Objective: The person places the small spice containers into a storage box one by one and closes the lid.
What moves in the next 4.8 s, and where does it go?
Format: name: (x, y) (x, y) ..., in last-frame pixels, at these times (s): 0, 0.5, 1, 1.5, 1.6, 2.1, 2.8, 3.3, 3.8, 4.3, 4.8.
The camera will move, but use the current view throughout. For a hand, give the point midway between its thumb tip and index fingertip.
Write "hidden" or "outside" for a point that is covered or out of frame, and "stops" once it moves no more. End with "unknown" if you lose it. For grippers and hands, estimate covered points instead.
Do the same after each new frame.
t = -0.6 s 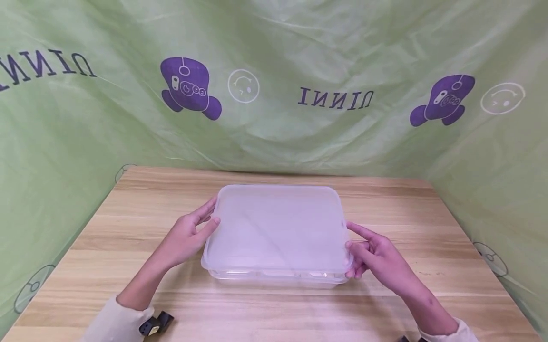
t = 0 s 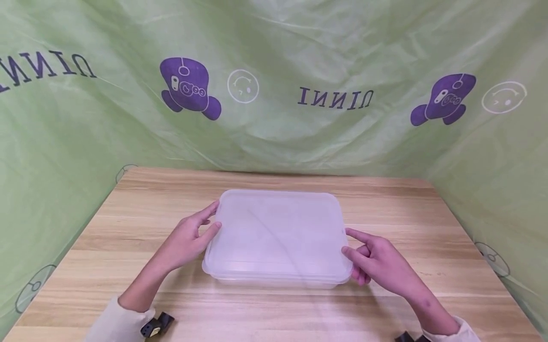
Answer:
left hand: (218, 214) (220, 215) (220, 216) (221, 216) (221, 215) (221, 204) (224, 201) (225, 202) (224, 200) (223, 214) unknown
right hand: (343, 242) (342, 244) (343, 240) (343, 240) (344, 235) (341, 210) (335, 207) (335, 208) (335, 207) (340, 226) unknown

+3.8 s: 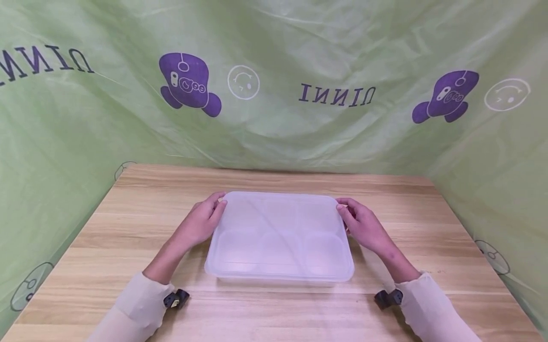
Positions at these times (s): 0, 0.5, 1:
left hand: (225, 198) (224, 212) unknown
right hand: (336, 205) (341, 224) unknown

